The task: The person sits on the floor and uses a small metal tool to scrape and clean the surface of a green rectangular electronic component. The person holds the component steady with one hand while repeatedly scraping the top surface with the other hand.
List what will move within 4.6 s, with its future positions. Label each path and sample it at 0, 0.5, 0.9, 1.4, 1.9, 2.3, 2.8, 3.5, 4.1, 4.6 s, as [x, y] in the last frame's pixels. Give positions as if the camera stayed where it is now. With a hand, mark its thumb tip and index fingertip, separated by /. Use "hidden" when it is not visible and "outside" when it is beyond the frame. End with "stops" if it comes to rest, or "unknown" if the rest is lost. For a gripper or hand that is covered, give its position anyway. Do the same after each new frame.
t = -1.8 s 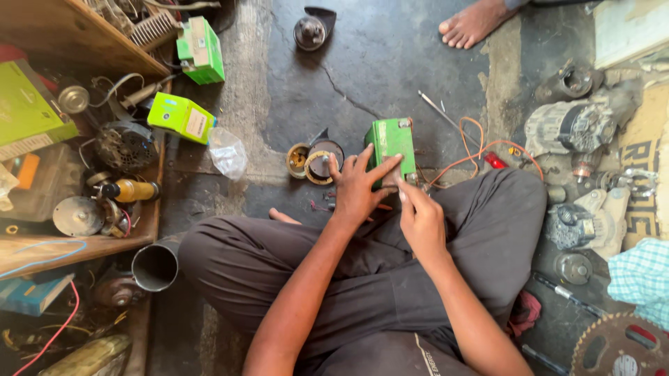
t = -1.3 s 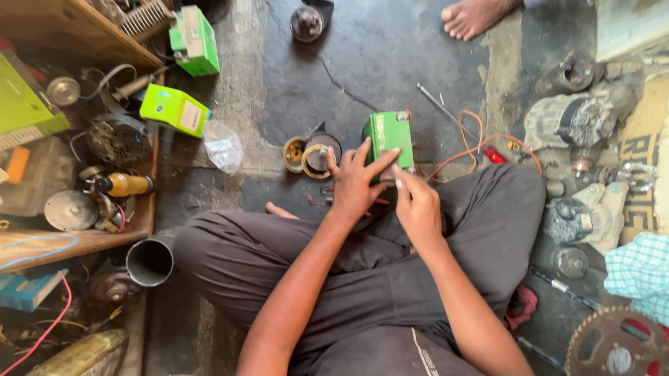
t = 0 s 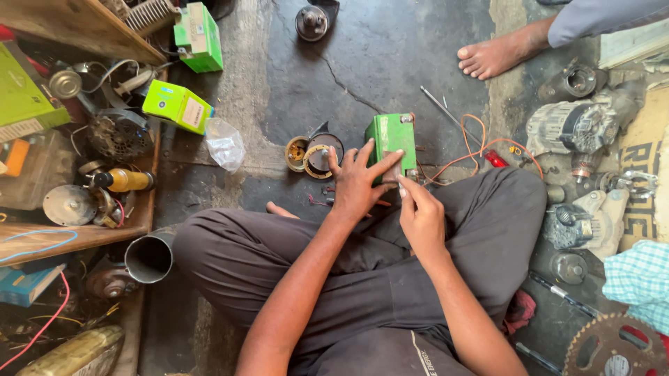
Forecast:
small flat metal strip: [400, 183] [398, 169] [397, 173] [399, 180] [396, 163] [397, 169] [401, 175] [402, 175] [403, 181] [397, 171]

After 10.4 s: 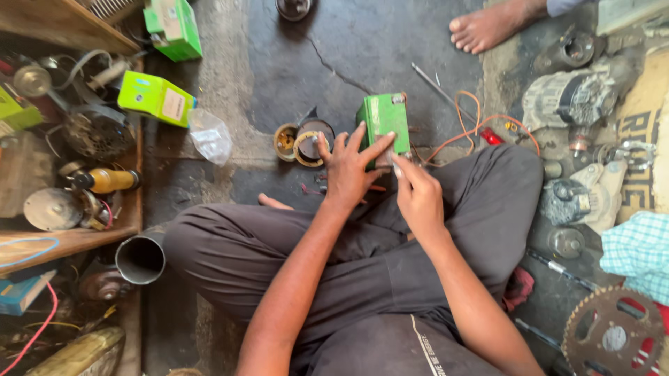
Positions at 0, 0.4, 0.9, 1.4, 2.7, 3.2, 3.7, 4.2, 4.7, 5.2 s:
small flat metal strip: [395, 163] [397, 172] [395, 159] [393, 160] [456, 176] [421, 165] [387, 166] [390, 174] [395, 168] [391, 161]
left hand: [383, 170]/[392, 134] [383, 172]/[392, 135] [383, 171]/[392, 133] [383, 173]/[393, 136] [386, 176]/[393, 137] [394, 179]/[395, 143] [383, 174]/[392, 142] stops
right hand: [400, 168]/[395, 154] [401, 168]/[397, 156] [400, 167]/[395, 153] [398, 167]/[395, 153] [464, 192]/[466, 157] [423, 171]/[421, 159] [390, 173]/[389, 157] [391, 179]/[388, 157] [401, 171]/[399, 160] [395, 163]/[399, 147]

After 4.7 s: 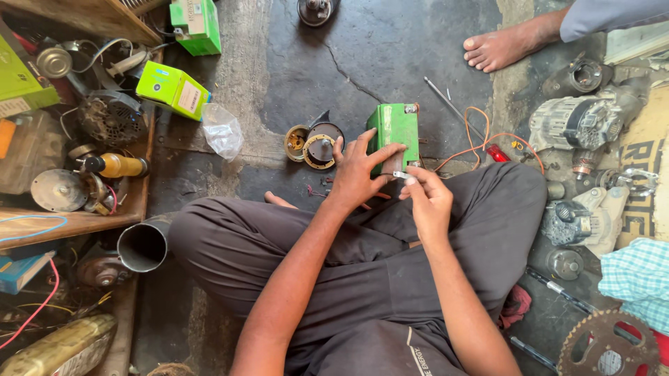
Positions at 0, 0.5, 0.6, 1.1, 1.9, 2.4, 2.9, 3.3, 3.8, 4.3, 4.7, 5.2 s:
small flat metal strip: [402, 175] [399, 168] [399, 168] [397, 170] [394, 164] [393, 166] [394, 163] [391, 169] [389, 161] stops
right hand: [408, 179]/[407, 168] [403, 170]/[408, 155] [403, 170]/[407, 156] [396, 186]/[400, 169] [383, 181]/[393, 171] [381, 176]/[391, 169] [380, 174]/[391, 168] stops

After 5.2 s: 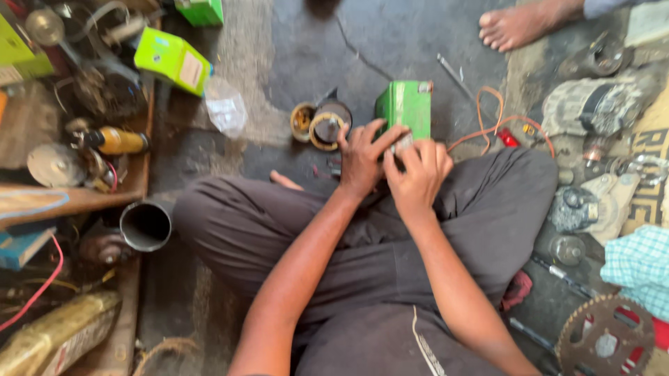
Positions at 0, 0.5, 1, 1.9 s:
small flat metal strip: [400, 144] [401, 145] [397, 149] [400, 158]
right hand: [388, 154]/[398, 151] [388, 154]/[399, 152] [402, 160]/[402, 149] [402, 166]/[401, 152]

